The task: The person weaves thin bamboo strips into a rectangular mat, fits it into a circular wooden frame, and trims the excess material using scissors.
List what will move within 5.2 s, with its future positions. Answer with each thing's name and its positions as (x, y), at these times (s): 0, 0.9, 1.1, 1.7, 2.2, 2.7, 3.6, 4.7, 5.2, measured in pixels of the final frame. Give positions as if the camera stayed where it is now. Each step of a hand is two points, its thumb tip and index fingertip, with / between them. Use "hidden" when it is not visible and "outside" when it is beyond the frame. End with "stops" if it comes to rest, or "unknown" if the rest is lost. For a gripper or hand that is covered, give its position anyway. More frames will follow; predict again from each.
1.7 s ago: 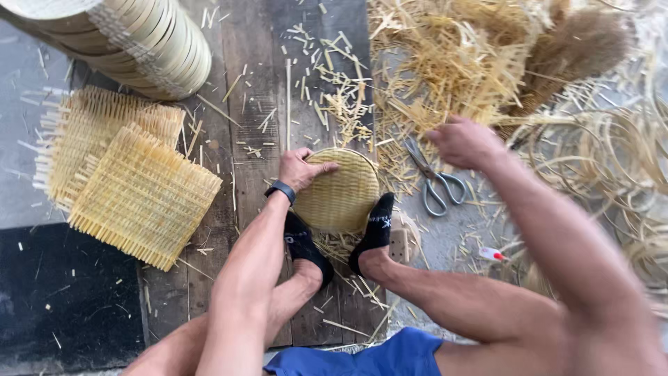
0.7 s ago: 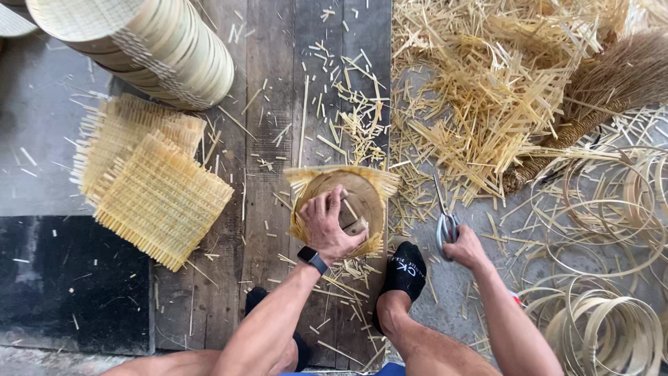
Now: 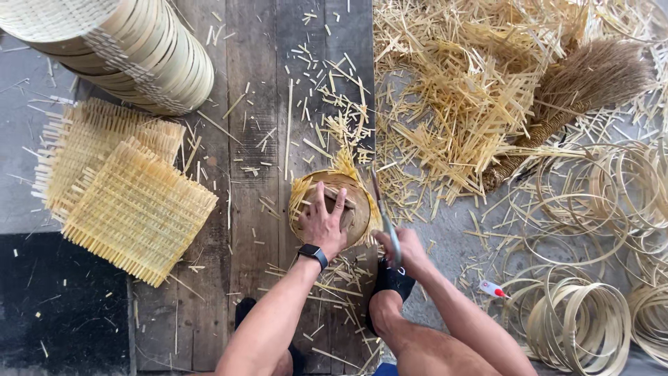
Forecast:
metal scissors: (385, 221) (408, 226) (398, 218) (409, 205) (404, 197) (396, 196) (395, 197) (391, 198) (396, 201)
round woven bamboo tray: (332, 209) (337, 210) (342, 212) (350, 215) (347, 215) (350, 214) (346, 213) (335, 210) (338, 213)
round wooden mold with handle: (336, 207) (342, 208) (346, 209) (352, 212) (349, 216) (348, 215) (345, 214) (331, 211) (335, 215)
left hand: (343, 229)/(344, 186) (370, 218)/(331, 182) (376, 216)/(336, 184) (376, 225)/(351, 185) (367, 239)/(368, 194) (366, 230)/(342, 183) (356, 231)/(340, 184) (353, 235)/(351, 187) (349, 239)/(366, 207)
right hand: (374, 231)/(381, 245) (399, 241)/(424, 228) (406, 235)/(420, 227) (418, 212)/(427, 210) (410, 208)/(427, 198) (401, 204)/(420, 190) (397, 209)/(410, 184) (403, 208)/(412, 188) (400, 204)/(409, 188)

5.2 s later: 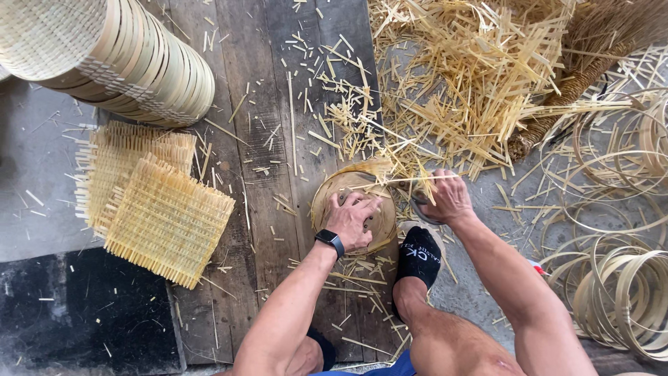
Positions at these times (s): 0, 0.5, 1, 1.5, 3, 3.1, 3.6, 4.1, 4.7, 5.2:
metal scissors: (414, 191) (402, 188) (389, 185) (401, 191) (458, 165) stops
round woven bamboo tray: (353, 209) (354, 215) (357, 219) (354, 218) (367, 223) (367, 224) (351, 232) (343, 208) (340, 208) (351, 199)
round wooden mold with handle: (353, 211) (354, 217) (355, 220) (353, 221) (362, 230) (362, 230) (350, 233) (344, 205) (341, 206) (366, 212)
left hand: (366, 234)/(381, 201) (368, 238)/(382, 223) (379, 251)/(374, 248) (379, 254)/(367, 249) (383, 193)/(377, 188) (382, 194)/(375, 188) (317, 215)/(312, 211) (317, 232)/(310, 229) (325, 235)/(329, 234) (337, 215)/(333, 201)
right hand: (419, 193)/(428, 176) (417, 195)/(422, 173) (417, 182)/(416, 174) (438, 190)/(432, 182) (397, 219)/(403, 220) (398, 218)/(404, 218) (385, 228)/(395, 221) (384, 226)/(380, 227) (376, 221)/(379, 225) (357, 222)/(372, 201)

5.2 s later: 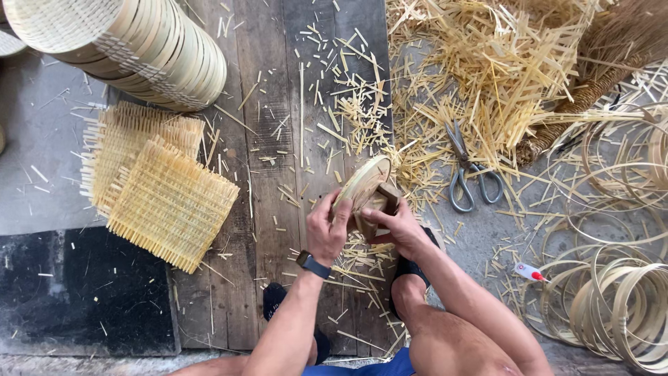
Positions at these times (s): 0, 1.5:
round woven bamboo tray: (360, 188) outside
left hand: (346, 202)/(342, 189) (354, 181)/(359, 201)
right hand: (364, 211)/(379, 193) (402, 218)/(399, 193)

